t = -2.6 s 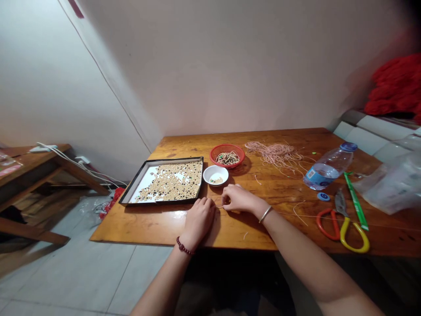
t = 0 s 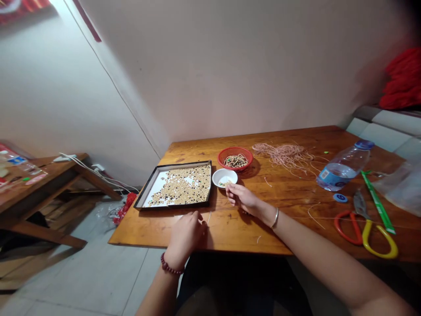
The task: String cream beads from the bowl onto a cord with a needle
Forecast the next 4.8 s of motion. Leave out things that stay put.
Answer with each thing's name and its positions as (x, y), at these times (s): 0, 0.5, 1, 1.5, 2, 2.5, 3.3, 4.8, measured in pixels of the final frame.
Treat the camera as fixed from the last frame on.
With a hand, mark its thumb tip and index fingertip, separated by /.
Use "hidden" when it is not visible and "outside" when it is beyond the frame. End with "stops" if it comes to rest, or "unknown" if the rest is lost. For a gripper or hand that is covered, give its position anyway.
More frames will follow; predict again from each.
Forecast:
thin cord with strung beads: (241, 211) (239, 210) (249, 207) (248, 205) (247, 206) (242, 205) (240, 206) hidden
thin beading needle: (226, 185) (224, 188) (229, 177) (234, 176) (234, 177) (228, 182) (227, 184) (231, 182)
left hand: (202, 224)/(201, 224) (209, 214)/(214, 215) (227, 182)/(229, 187) (199, 181)/(197, 180) (200, 181)/(201, 181) (202, 188)/(202, 190) (211, 181)/(210, 183) (213, 175)/(213, 175)
right hand: (227, 186)/(229, 192) (223, 191)/(232, 195) (229, 178)/(231, 186) (235, 177)/(238, 182) (236, 178)/(240, 185) (230, 184)/(234, 191) (227, 185)/(231, 192) (234, 183)/(233, 187)

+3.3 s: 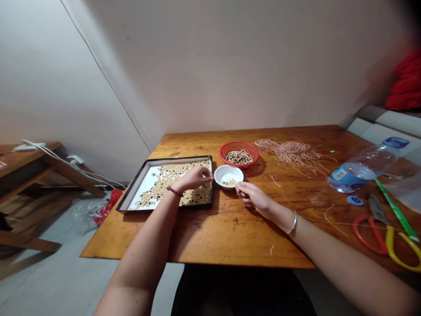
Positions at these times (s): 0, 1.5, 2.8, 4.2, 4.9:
left hand: (213, 179)/(211, 180) (215, 172)/(215, 171) (199, 183)/(201, 185) (202, 181)/(204, 182) (224, 183)/(226, 181)
right hand: (235, 184)/(238, 192) (241, 181)/(240, 187) (236, 186)/(235, 192) (236, 187)/(234, 192) (243, 176)/(241, 184)

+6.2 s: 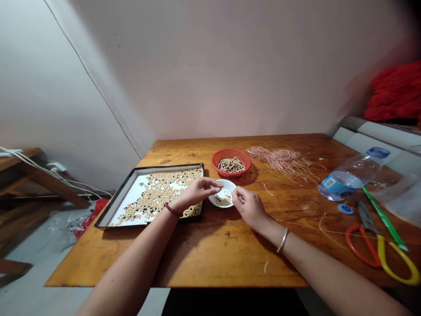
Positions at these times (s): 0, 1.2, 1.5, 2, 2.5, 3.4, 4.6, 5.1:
left hand: (222, 191)/(222, 189) (222, 192)/(222, 190) (223, 192)/(222, 190) (223, 193)/(221, 191) (223, 193)/(221, 192) (223, 191)/(220, 193) (228, 185)/(229, 190) (240, 202)/(237, 203)
right hand: (232, 193)/(236, 202) (232, 194)/(236, 203) (232, 194)/(236, 204) (232, 194)/(236, 204) (233, 196)/(236, 205) (234, 197)/(238, 205) (238, 183)/(233, 187) (235, 186)/(228, 186)

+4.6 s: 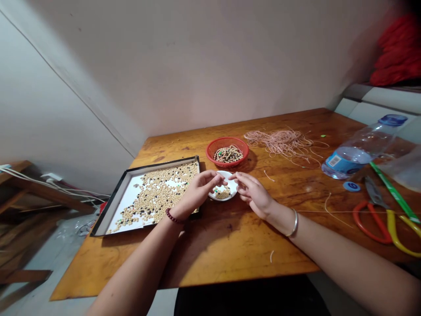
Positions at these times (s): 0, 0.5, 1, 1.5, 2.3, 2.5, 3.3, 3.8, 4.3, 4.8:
thin beading needle: (227, 179) (232, 186) (229, 182) (230, 178) (226, 179) (226, 180) (223, 180) (223, 178) (224, 175) (213, 173)
left hand: (224, 178)/(225, 183) (238, 195)/(235, 197) (228, 190)/(224, 193) (218, 186)/(223, 184) (221, 177)/(217, 168) (226, 179)/(224, 180) (222, 178)/(219, 179) (218, 175)/(215, 176) (214, 171)/(211, 174) (209, 168)/(207, 171)
right hand: (235, 174)/(230, 180) (231, 179)/(224, 179) (234, 176)/(228, 179) (241, 171)/(239, 177) (228, 181)/(228, 187) (225, 184)/(227, 189) (226, 183)/(224, 186) (230, 182)/(230, 187) (240, 177)/(237, 186) (245, 176)/(239, 183)

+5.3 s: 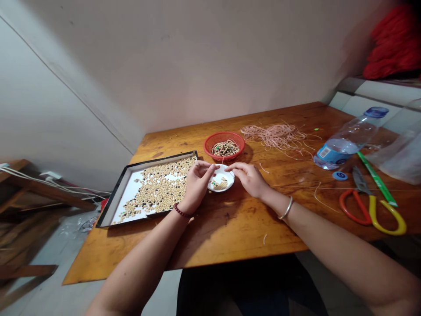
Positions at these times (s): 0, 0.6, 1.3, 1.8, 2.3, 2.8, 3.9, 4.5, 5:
thin cord with strung beads: (192, 218) (192, 220) (193, 220) (194, 219) (191, 218) hidden hidden (270, 194) (269, 192)
thin beading needle: (222, 166) (227, 172) (226, 175) (223, 174) (219, 173) (219, 171) (219, 178) stops
left hand: (217, 166)/(211, 167) (228, 176)/(224, 176) (227, 178)/(226, 179) (226, 175)/(221, 173) (218, 169)/(214, 171) (191, 181)/(191, 173) (190, 179)/(189, 181) (210, 174)/(208, 176) (211, 175)/(210, 175)
right hand: (233, 169)/(225, 172) (229, 167)/(228, 176) (228, 169)/(227, 177) (225, 175)/(229, 177) (221, 177)/(222, 182) (222, 177)/(223, 177) (221, 181)/(222, 182) (225, 181)/(226, 183) (226, 182)/(228, 184)

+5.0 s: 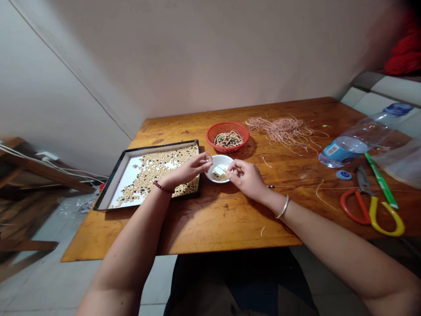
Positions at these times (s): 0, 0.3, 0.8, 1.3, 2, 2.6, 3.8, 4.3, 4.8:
left hand: (213, 165)/(212, 165) (213, 165)/(211, 169) (214, 166)/(212, 168) (214, 166)/(211, 168) (214, 158)/(211, 161) (213, 156)/(211, 161) (214, 158)/(211, 164) stops

